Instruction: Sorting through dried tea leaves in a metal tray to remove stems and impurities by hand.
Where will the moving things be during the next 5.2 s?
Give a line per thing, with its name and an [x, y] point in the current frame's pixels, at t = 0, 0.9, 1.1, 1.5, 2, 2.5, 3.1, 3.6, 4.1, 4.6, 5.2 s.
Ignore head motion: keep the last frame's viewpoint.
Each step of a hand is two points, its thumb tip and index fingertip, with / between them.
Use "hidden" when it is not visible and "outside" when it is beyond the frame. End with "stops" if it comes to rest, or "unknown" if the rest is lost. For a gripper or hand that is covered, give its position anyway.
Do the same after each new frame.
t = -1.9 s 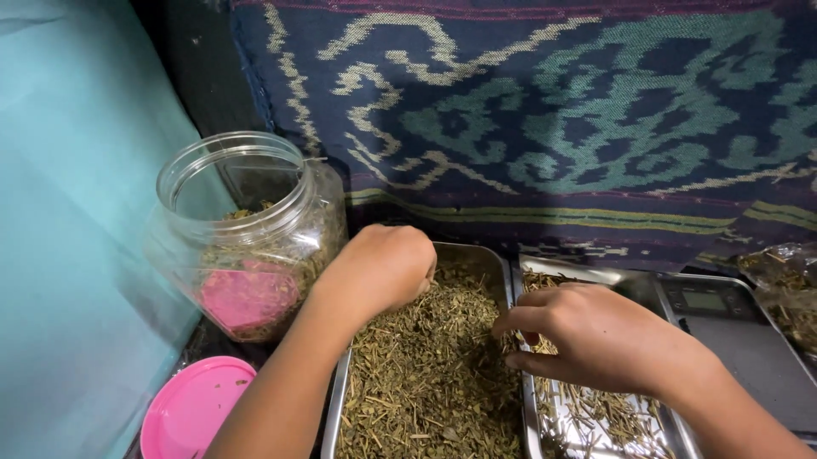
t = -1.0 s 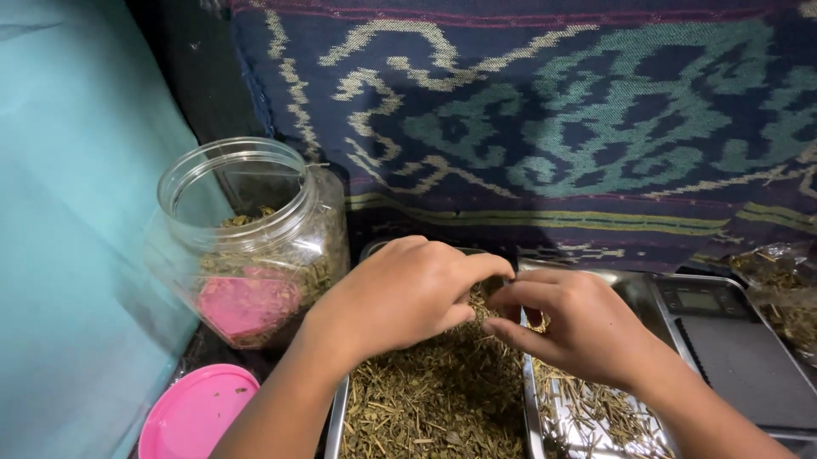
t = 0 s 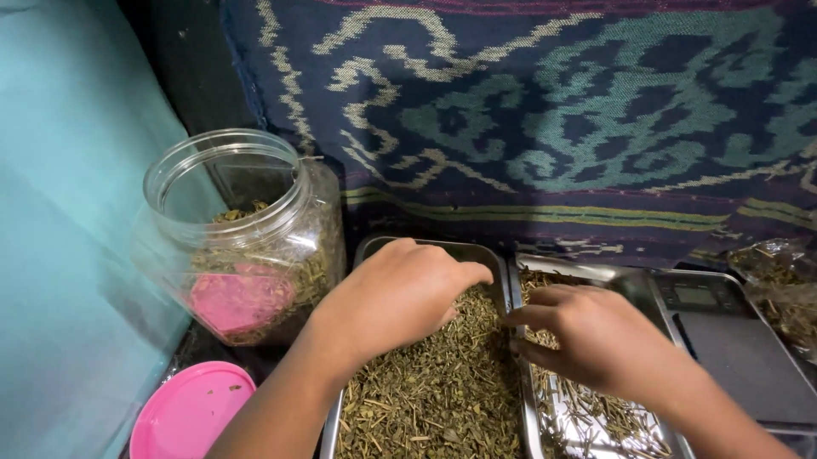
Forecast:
left hand: [436, 299]/[490, 276] [386, 265]/[397, 283] [388, 274]/[397, 295] [401, 325]/[395, 306] [421, 308]/[402, 309] [222, 140]/[231, 166] [423, 246]/[418, 220] [440, 305]/[418, 301] [445, 312]/[424, 300] [450, 315]/[429, 301] [452, 321]/[431, 300]
right hand: [516, 347]/[502, 324] [519, 341]/[521, 354] [567, 338]/[569, 338] [553, 340]/[551, 316] [514, 357]/[514, 332] [467, 358]/[461, 342] [511, 338]/[513, 334] [572, 352]/[571, 354] [523, 354]/[515, 350] [514, 365]/[508, 357] [528, 356]/[526, 354]

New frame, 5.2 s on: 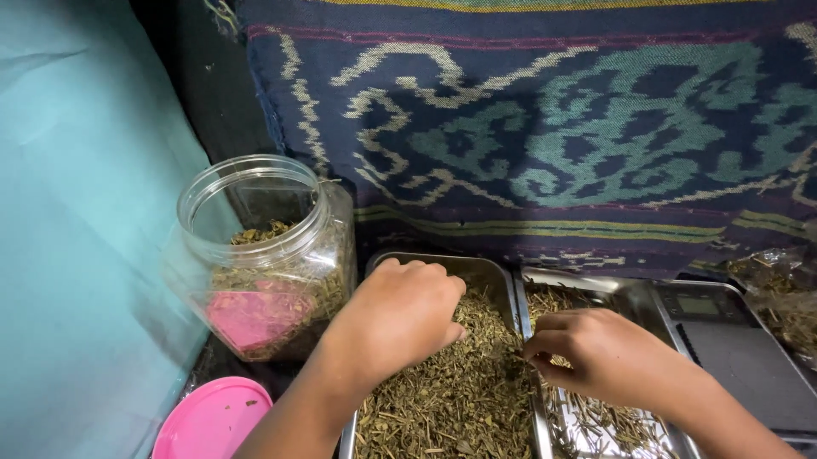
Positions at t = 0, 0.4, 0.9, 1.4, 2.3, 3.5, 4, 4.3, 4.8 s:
small dried tea leaf: hidden hidden hidden [454, 282] [446, 239] hidden hidden hidden hidden
left hand: [462, 334]/[441, 314] [440, 303]/[421, 311] [420, 286]/[416, 302] [422, 281]/[426, 298] [441, 236]/[430, 250] [419, 288]/[411, 256] [444, 308]/[425, 296] [430, 312]/[414, 318] [416, 295]/[419, 312]
right hand: [536, 368]/[534, 366] [548, 351]/[534, 331] [479, 281]/[483, 283] [457, 289]/[459, 282] [487, 306]/[482, 300] [424, 290]/[432, 302] [454, 307]/[451, 326] [493, 312]/[455, 325] [503, 321]/[486, 323]

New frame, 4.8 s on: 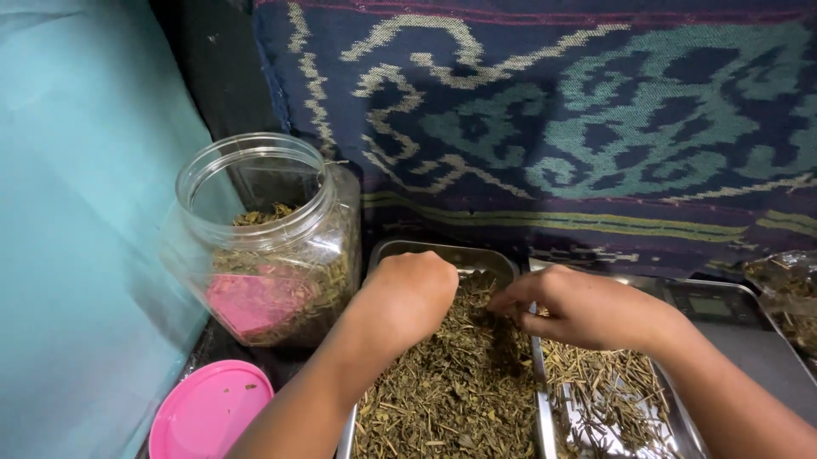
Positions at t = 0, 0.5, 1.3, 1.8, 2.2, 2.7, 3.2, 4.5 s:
left hand: [422, 286]/[426, 304] [426, 295]/[427, 308] [376, 154]/[387, 159] [258, 134]/[235, 97] [471, 278]/[464, 262] [465, 301]/[450, 291] [461, 311]/[444, 302] [453, 308]/[438, 291]
right hand: [513, 317]/[494, 318] [506, 330]/[500, 326] [481, 352]/[461, 325] [428, 402]/[425, 384] [393, 414]/[405, 397] [474, 397]/[474, 388] [563, 354]/[556, 329] [502, 378]/[504, 376]

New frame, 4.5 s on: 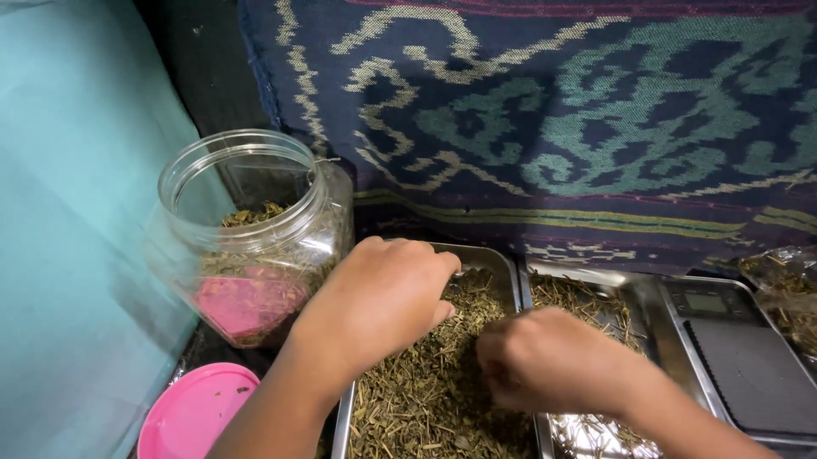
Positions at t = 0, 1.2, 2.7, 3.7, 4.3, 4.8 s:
left hand: [448, 309]/[432, 292] [448, 308]/[433, 299] [447, 302]/[433, 311] [460, 317]/[457, 341] [479, 331]/[475, 356] [475, 340]/[481, 355]
right hand: [498, 379]/[499, 377] [580, 330]/[574, 315] [526, 348]/[531, 353] [548, 380]/[544, 350] [550, 379]/[540, 347] [544, 380]/[536, 349]

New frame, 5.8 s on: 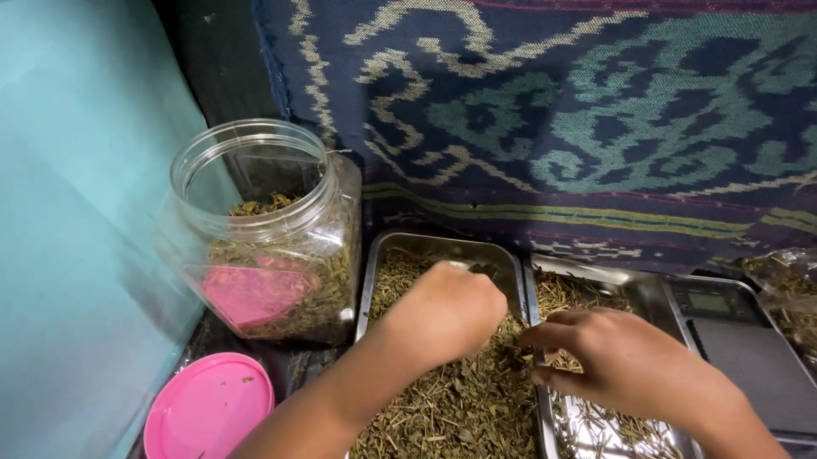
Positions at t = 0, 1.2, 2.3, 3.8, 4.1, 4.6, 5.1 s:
pinch of dried tea leaves: hidden [518, 319] hidden [407, 205] [309, 171] hidden hidden
dried tea sprig: hidden hidden hidden hidden hidden [469, 362] [493, 326]
left hand: [468, 314]/[463, 337] [514, 334]/[480, 327] [464, 306]/[449, 322] [393, 219]/[397, 213] [300, 183]/[293, 191] [429, 286]/[435, 249] [497, 348]/[455, 331]
right hand: [531, 379]/[520, 347] [513, 338]/[523, 332] [462, 387]/[463, 376] [463, 432]/[469, 415] [459, 443]/[457, 430] [475, 364]/[467, 364] [507, 328]/[499, 325]

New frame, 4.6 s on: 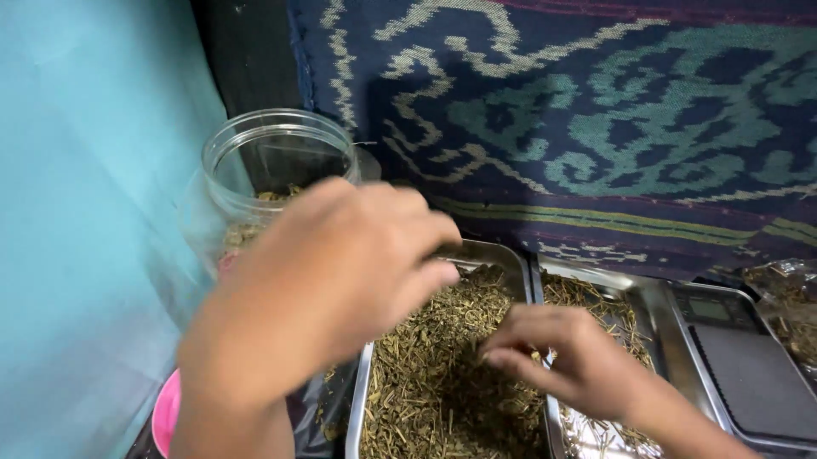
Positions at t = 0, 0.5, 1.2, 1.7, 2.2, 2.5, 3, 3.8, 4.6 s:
pile of dried tea leaves: [449, 370] [449, 370] [449, 370] [449, 370] [449, 370] [449, 370] [449, 370] [463, 379] [470, 370]
dried tea sprig: [483, 358] [509, 323] hidden hidden hidden hidden hidden hidden hidden
left hand: [452, 279]/[456, 245] [515, 343]/[473, 325] [433, 199]/[401, 254] [345, 147]/[307, 116] [475, 286]/[454, 254] [473, 285]/[455, 251] [479, 293]/[465, 254] [472, 304]/[461, 240] [472, 303]/[457, 258]
right hand: [489, 359]/[480, 360] [521, 325]/[512, 323] [491, 336]/[489, 327] [464, 367]/[455, 348] [470, 351]/[470, 341] [507, 336]/[503, 329] [567, 343]/[565, 301] [454, 292]/[479, 313] [483, 292]/[466, 302]

